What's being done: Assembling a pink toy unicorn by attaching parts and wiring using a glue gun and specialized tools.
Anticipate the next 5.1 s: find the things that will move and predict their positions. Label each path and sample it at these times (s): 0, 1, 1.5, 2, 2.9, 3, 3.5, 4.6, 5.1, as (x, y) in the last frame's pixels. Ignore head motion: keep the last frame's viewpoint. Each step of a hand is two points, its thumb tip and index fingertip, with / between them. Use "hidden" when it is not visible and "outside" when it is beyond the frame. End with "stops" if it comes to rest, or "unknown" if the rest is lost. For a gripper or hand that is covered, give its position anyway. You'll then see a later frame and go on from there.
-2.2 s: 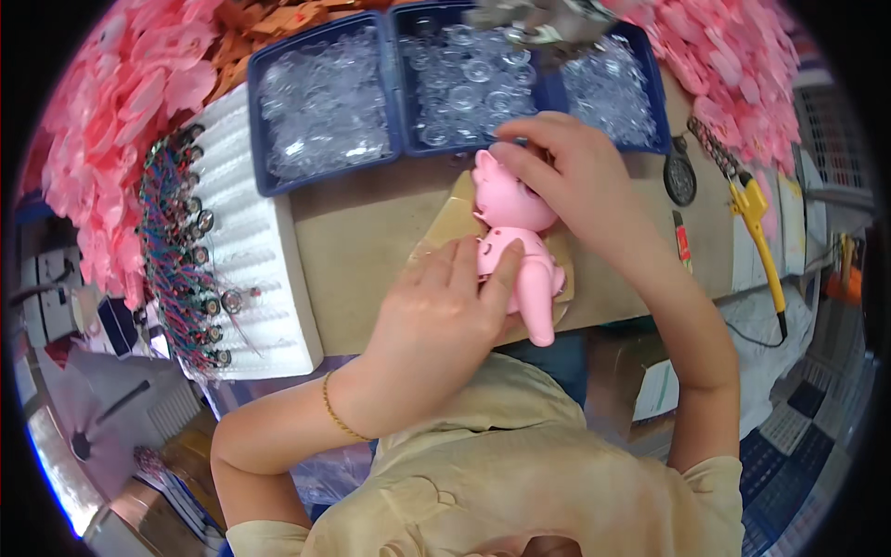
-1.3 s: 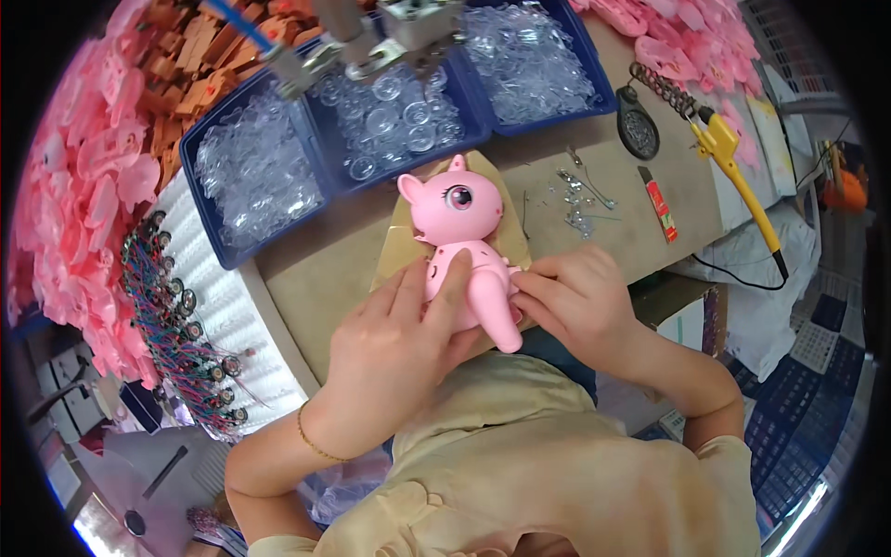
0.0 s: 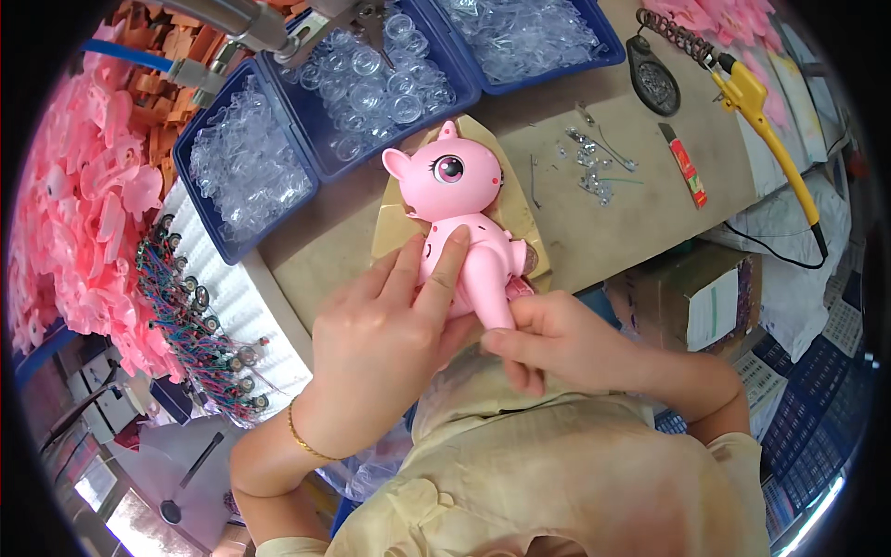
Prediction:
pink toy unicorn: (462, 240) (495, 223) (495, 207) (483, 212) (496, 214) (500, 211) (484, 205) (488, 193) (496, 189)
hanging pneumatic screwdriver: (258, 25) (258, 25) (258, 25) outside outside outside (697, 10) (698, 493) (792, 318)
left hand: (457, 316)/(457, 240) (476, 278)/(473, 223) (486, 283)/(468, 222) (488, 266)/(462, 199) (489, 262)/(460, 190) (491, 261)/(464, 189) (485, 249)/(450, 183) (463, 241)/(456, 173) (464, 235)/(458, 176)
right hand: (490, 334)/(496, 356) (430, 160)/(433, 147) outside unknown

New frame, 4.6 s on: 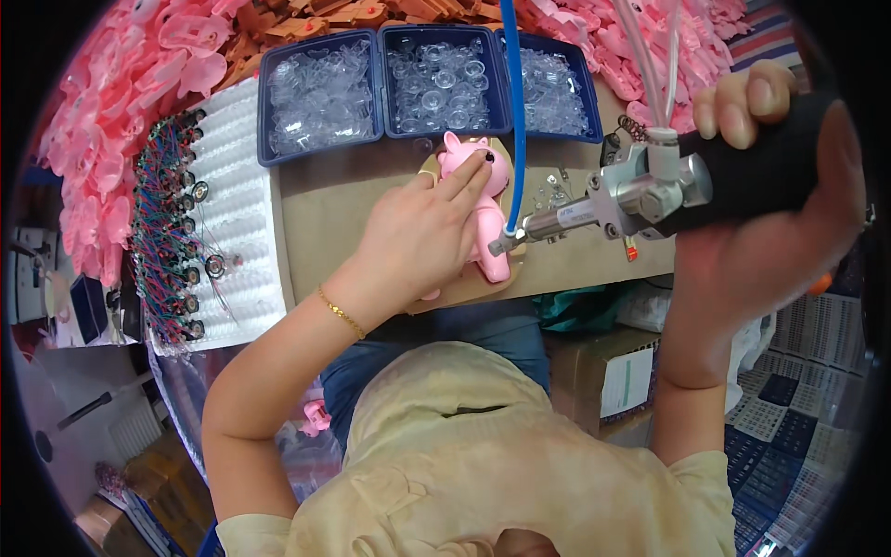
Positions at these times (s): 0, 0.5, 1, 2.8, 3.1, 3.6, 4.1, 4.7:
pink toy unicorn: (482, 206) (490, 204) (469, 226) (475, 220) (477, 216) (471, 216) (462, 215) (462, 215)
hanging pneumatic screwdriver: (668, 184) (687, 157) hidden hidden hidden (592, 145) (496, 23) (496, 23)
small clear plastic insert: hidden hidden hidden hidden hidden hidden (392, 283) (464, 224)
left hand: (465, 223)/(478, 173) (469, 217)/(479, 175) (337, 96)/(331, 92) (439, 358)/(461, 297) (442, 354)/(459, 303) (434, 352)/(437, 325) (389, 249)/(407, 213) (445, 267)/(445, 202)

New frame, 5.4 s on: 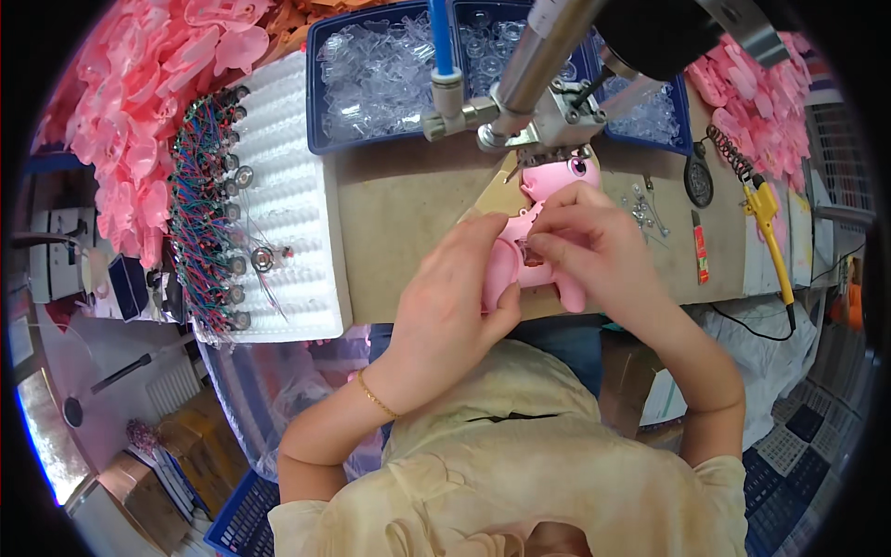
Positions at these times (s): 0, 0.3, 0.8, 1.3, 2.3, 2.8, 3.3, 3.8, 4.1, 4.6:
pink toy unicorn: (536, 230) (537, 228) (546, 219) (547, 218) (486, 264) (474, 260) (469, 247) (439, 212) (381, 229) (419, 244)
small clear plastic piece: hidden hidden hidden hidden (518, 313) (502, 321) (505, 299) (518, 258) (523, 239) (543, 274)
left hand: (505, 288)/(500, 220) (507, 287)/(507, 217) (514, 296)/(520, 240) (520, 285)/(547, 219) (460, 316)/(480, 252) (482, 344)/(478, 266) (477, 308)/(461, 247) (377, 238)/(425, 193) (307, 277)/(386, 218) (421, 305)/(407, 231)
right hand: (541, 243)/(538, 235) (540, 246)/(537, 237) (553, 295)/(551, 264) (633, 102)/(637, 91) (533, 321)/(529, 304) (500, 331)/(535, 211) (478, 339)/(476, 240) (554, 194)/(533, 172) (539, 267)/(538, 240) (548, 287)/(532, 247)

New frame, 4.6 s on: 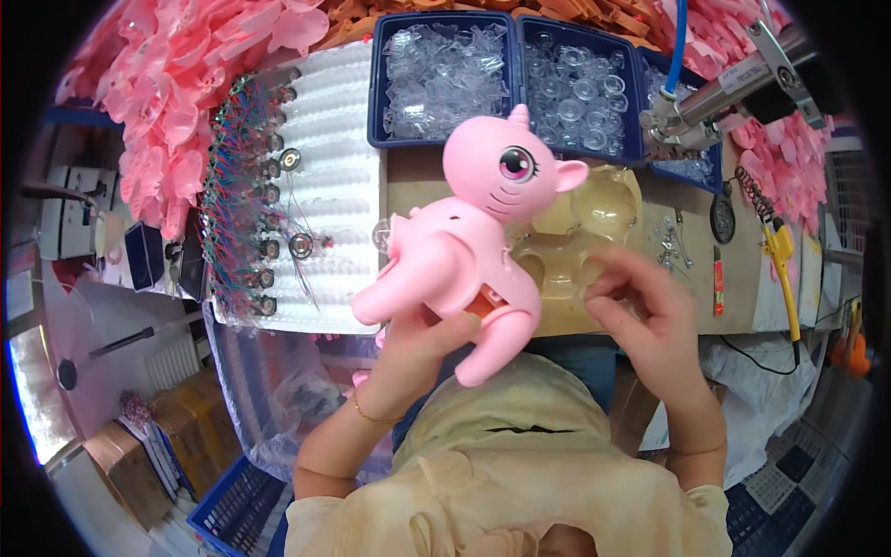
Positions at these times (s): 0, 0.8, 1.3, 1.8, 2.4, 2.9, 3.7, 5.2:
pink toy unicorn: (466, 251) (476, 258) (502, 258) (522, 294) (554, 356) (525, 402) (294, 387) hidden
small clear plastic piece: (585, 292) (615, 300) (534, 323) hidden hidden hidden hidden hidden
left hand: (473, 309)/(454, 236) (495, 330)/(485, 260) (536, 350)/(510, 262) (527, 369)/(515, 300) (532, 376)/(524, 311) (458, 378)/(544, 399) (269, 379)/(287, 371) outside
right hand: (587, 305)/(578, 266) (609, 321)/(614, 302) (530, 320)/(561, 251) (593, 294)/(570, 234) (711, 321)/(646, 293) (542, 478)/(577, 307) (566, 406)/(555, 343) (618, 233)/(620, 205)

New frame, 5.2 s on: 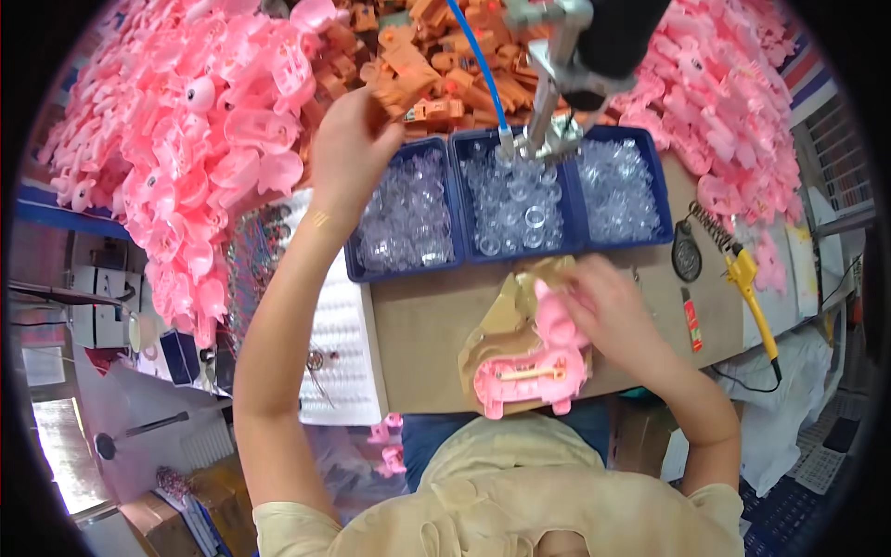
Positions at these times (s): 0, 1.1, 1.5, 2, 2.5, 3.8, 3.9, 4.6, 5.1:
pink unicorn half shell: (540, 362) (521, 336) stops
orange gearbox module: (397, 86) (499, 373) (514, 361) (520, 393) (551, 348) (529, 352) stops
wire harness with small speaker: (315, 361) (315, 361) (315, 361) (315, 361) (315, 361) (291, 332) (320, 327) (497, 389) (482, 385)
left hand: (388, 127)/(374, 109) (488, 397)/(479, 357) (512, 397)/(497, 351) (495, 420)/(505, 371) (540, 385)/(531, 338) (249, 359)/(242, 347) (300, 345)/(296, 334) (483, 412)/(488, 389) (469, 406)/(471, 383)
right hand: (565, 312)/(565, 286) (553, 369)/(553, 354) (545, 353)/(551, 344) (559, 386)/(559, 344) (580, 346)/(566, 309) (563, 384)/(550, 377) (543, 408)/(530, 401) (518, 328)/(502, 304) (496, 388)/(486, 383)

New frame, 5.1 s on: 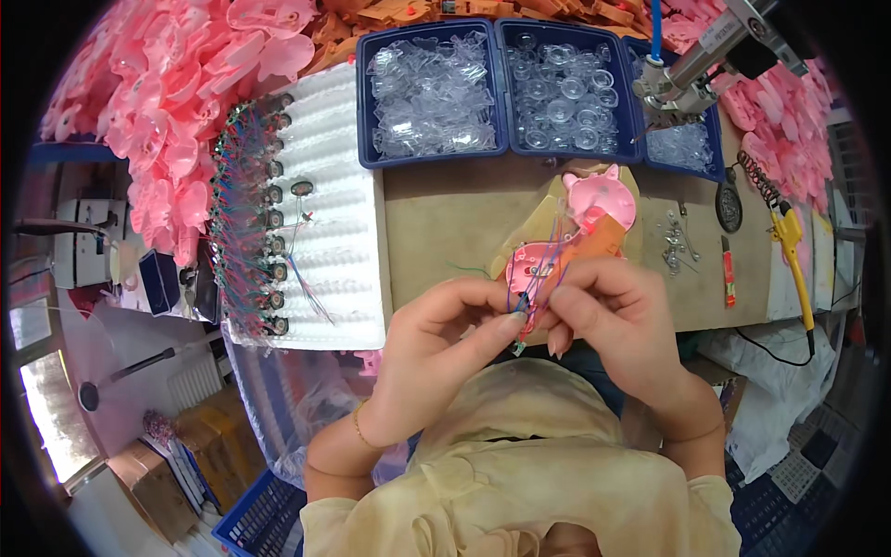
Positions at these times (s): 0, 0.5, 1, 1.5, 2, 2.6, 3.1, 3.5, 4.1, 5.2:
wire harness with small speaker: (530, 299) (524, 286) (538, 285) (537, 267) (538, 267) (493, 229) (450, 234) (508, 250) (492, 263) (493, 264)
yellow soldering iron: (791, 240) (791, 240) (791, 240) (791, 240) (791, 240) (791, 240) (791, 240) (800, 236) (746, 341) (639, 394)
left hand: (515, 325)/(518, 295) (511, 323)/(503, 275) (533, 328)/(514, 252) (524, 300)/(510, 240) (518, 298)/(506, 235) (469, 242)/(466, 223) (431, 242)/(431, 234) (517, 294)/(517, 279) (531, 326)/(542, 311) (547, 309)/(546, 304)
right hand: (555, 302)/(540, 296) (563, 295)/(568, 276) (548, 280)/(552, 272) (547, 283)/(543, 277) (546, 288)/(545, 280) (520, 246)/(516, 231) (629, 304)/(629, 288) (800, 246)/(812, 221) (752, 383)/(777, 333) (625, 449)/(657, 412)

